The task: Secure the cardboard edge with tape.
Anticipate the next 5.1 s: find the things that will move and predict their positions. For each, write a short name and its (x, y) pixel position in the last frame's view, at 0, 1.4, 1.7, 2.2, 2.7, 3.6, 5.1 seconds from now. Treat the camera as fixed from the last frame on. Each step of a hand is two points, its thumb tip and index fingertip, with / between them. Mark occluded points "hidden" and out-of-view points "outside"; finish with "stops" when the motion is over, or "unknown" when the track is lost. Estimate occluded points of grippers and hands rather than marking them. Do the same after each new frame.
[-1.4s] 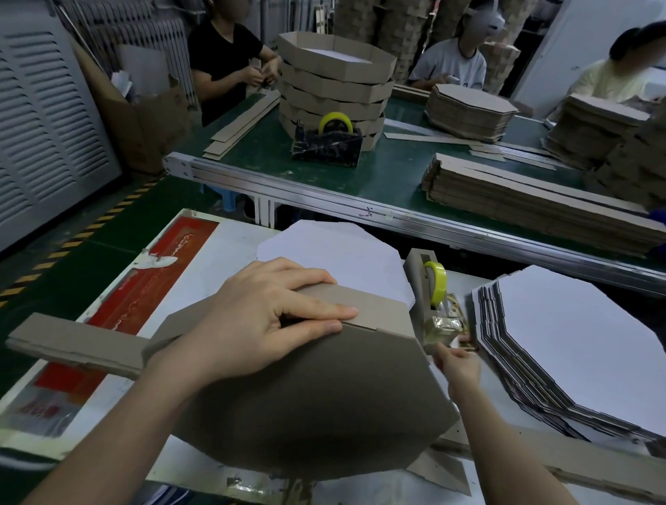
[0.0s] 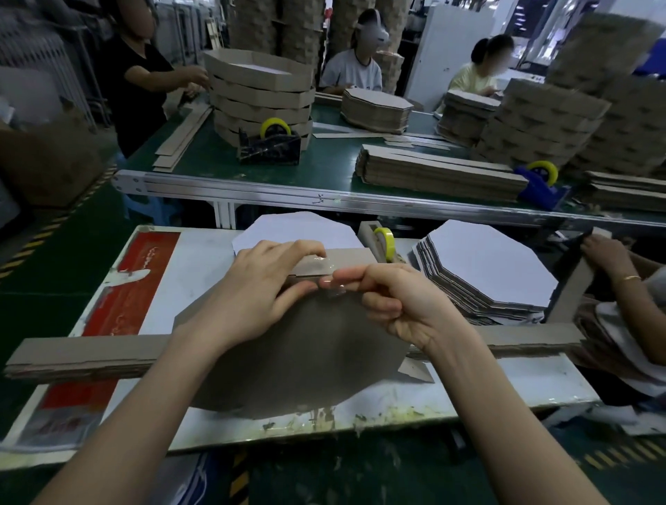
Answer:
octagonal cardboard tray: (297, 338) (302, 333) (306, 330) (300, 332) (314, 324) (293, 320) (357, 278)
left hand: (315, 280)/(322, 253) (319, 271)/(338, 259) (344, 270)/(339, 261) (333, 307)/(312, 235) (378, 292)/(343, 223) (312, 290)/(297, 245) (371, 241)/(374, 233)
right hand: (359, 289)/(339, 283) (341, 247)/(343, 266) (346, 246)/(348, 265) (341, 245)/(344, 265) (366, 244)/(386, 275) (318, 249)/(323, 259) (399, 270)/(403, 269)

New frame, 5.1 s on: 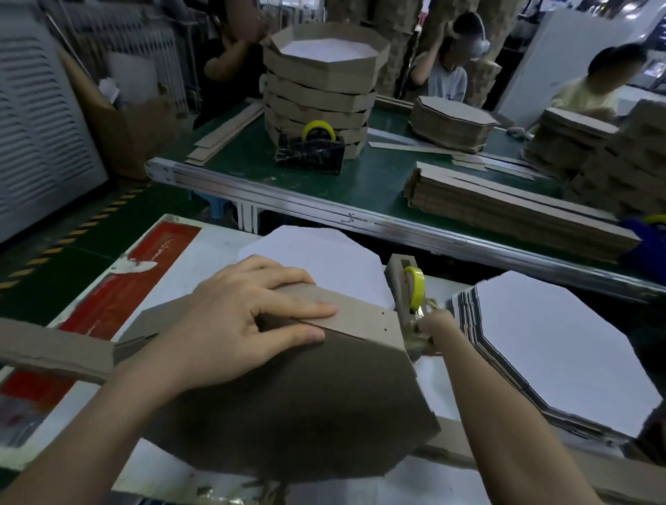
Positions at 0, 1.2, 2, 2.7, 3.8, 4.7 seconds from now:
octagonal cardboard tray: (286, 385) (289, 384) (210, 426) (172, 460) (201, 446) (201, 437)
piece of clear tape: (427, 310) (426, 333) (294, 260) (240, 378) hidden hidden
left hand: (322, 330)/(344, 308) (325, 328)/(342, 308) (246, 360)/(255, 327) (211, 384)/(264, 340) (277, 387)/(281, 352) (313, 430)/(282, 336)
right hand: (421, 326)/(426, 326) (430, 346)/(432, 355) (325, 277)/(297, 281) (289, 415)/(231, 428) (306, 311)/(327, 360) (315, 316)/(340, 368)

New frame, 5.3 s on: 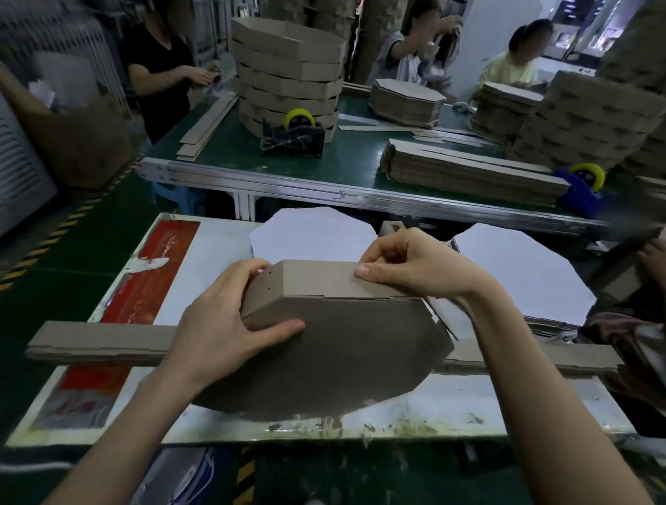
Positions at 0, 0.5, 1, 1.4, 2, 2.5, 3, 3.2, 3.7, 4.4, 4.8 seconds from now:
octagonal cardboard tray: (317, 342) (310, 343) (330, 331) (361, 305) (374, 291) (377, 297) (362, 302) (345, 315) (313, 349) (300, 357) (307, 352)
piece of clear tape: hidden hidden hidden hidden hidden (424, 278) (396, 252) (381, 239) (338, 244) (335, 290) (344, 307)
left hand: (303, 326)/(278, 266) (320, 307)/(313, 265) (360, 290)/(367, 263) (397, 263)/(400, 247) (401, 247)/(401, 236) (400, 252)/(400, 238) (376, 256)/(377, 239) (358, 265)/(359, 243) (326, 288)/(313, 222) (322, 287)/(341, 261) (357, 282)/(348, 266)
right hand: (356, 269)/(358, 276) (334, 272)/(339, 278) (401, 235)/(395, 243) (420, 268)/(423, 273) (414, 265)/(416, 269) (425, 287)/(426, 293) (398, 279)/(395, 283) (379, 235)/(379, 225) (364, 239)/(346, 239) (365, 311)/(338, 305) (373, 315)/(346, 324)

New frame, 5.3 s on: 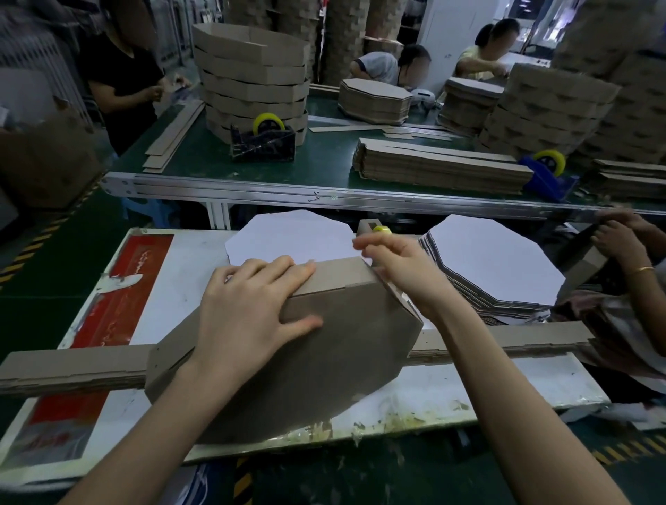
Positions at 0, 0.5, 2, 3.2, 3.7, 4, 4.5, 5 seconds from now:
octagonal cardboard tray: (289, 350) (280, 348) (334, 311) (339, 298) (321, 313) (302, 327) (287, 348) (291, 353)
piece of clear tape: hidden hidden hidden (403, 274) (368, 249) (337, 212) (321, 268) (326, 280)
left hand: (324, 314)/(307, 263) (376, 295)/(338, 260) (350, 267)/(353, 250) (346, 254)/(350, 240) (328, 262)/(328, 248) (312, 272)/(291, 256) (306, 278)/(309, 229) (308, 282)/(317, 250)
right hand: (371, 249)/(352, 250) (361, 250)/(382, 282) (395, 268)/(397, 265) (407, 285)/(409, 291) (367, 248)/(365, 236) (350, 218)/(340, 213) (358, 282)/(339, 271) (360, 306)/(330, 294)

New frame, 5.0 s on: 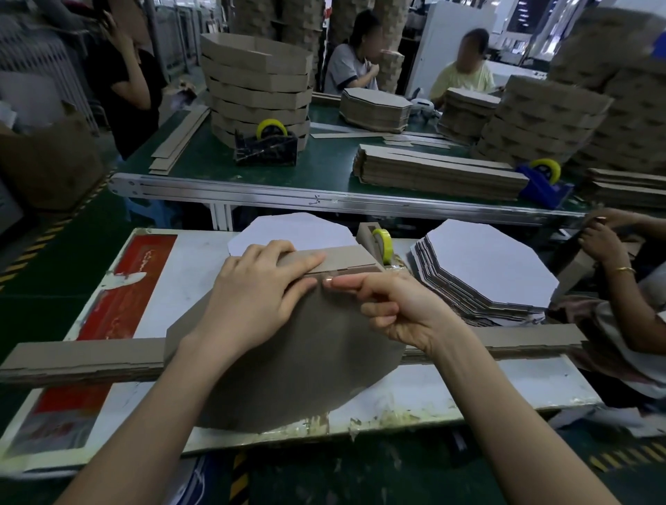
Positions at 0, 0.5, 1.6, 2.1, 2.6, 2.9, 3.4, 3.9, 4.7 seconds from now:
octagonal cardboard tray: (291, 342) (298, 338) (310, 308) (311, 298) (310, 303) (308, 304) (303, 318) (302, 328) (307, 330)
piece of clear tape: hidden hidden hidden hidden (398, 274) (387, 282) (355, 204) (353, 249) (364, 262)
left hand: (309, 274)/(318, 246) (343, 266)/(342, 257) (349, 256)/(326, 224) (341, 247)/(319, 229) (344, 248)/(321, 233) (344, 251)/(322, 228) (351, 280)/(328, 234) (356, 289)/(338, 235) (365, 288)/(345, 241)
right hand: (358, 299)/(329, 286) (363, 300)/(333, 291) (393, 259)/(394, 262) (391, 256)/(393, 259) (400, 285)/(403, 289) (384, 288)/(381, 290) (361, 201)/(349, 185) (356, 241)/(345, 232) (359, 259)/(387, 273)

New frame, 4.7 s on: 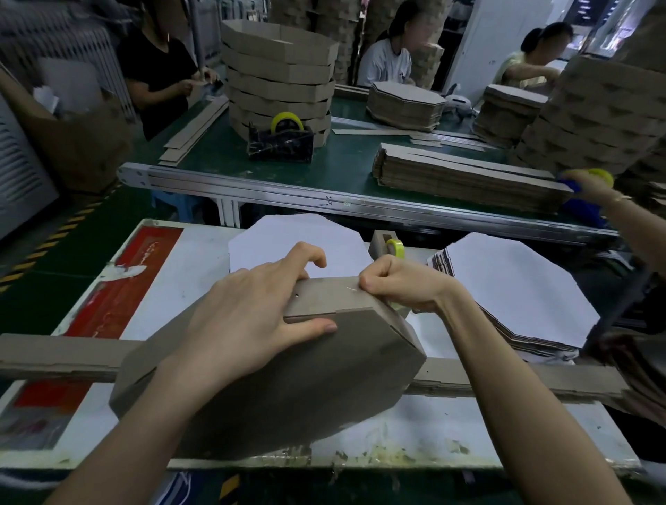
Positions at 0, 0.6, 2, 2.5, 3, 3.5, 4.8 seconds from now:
octagonal cardboard tray: (271, 370) (291, 344) (279, 342) (263, 364) (256, 376) (264, 374) (226, 337)
piece of clear tape: hidden hidden (376, 280) (338, 255) (351, 275) (348, 288) hidden
left hand: (343, 328)/(326, 265) (344, 297)/(365, 262) (333, 292)/(308, 260) (321, 306)/(307, 259) (323, 307)/(350, 254) (326, 311)/(347, 276) (218, 250)/(270, 196)
right hand: (349, 283)/(379, 305) (413, 281)/(415, 290) (377, 272)/(374, 277) (335, 252)/(326, 234) (349, 268)/(342, 255) (343, 280)/(346, 281) (305, 286)/(308, 236)

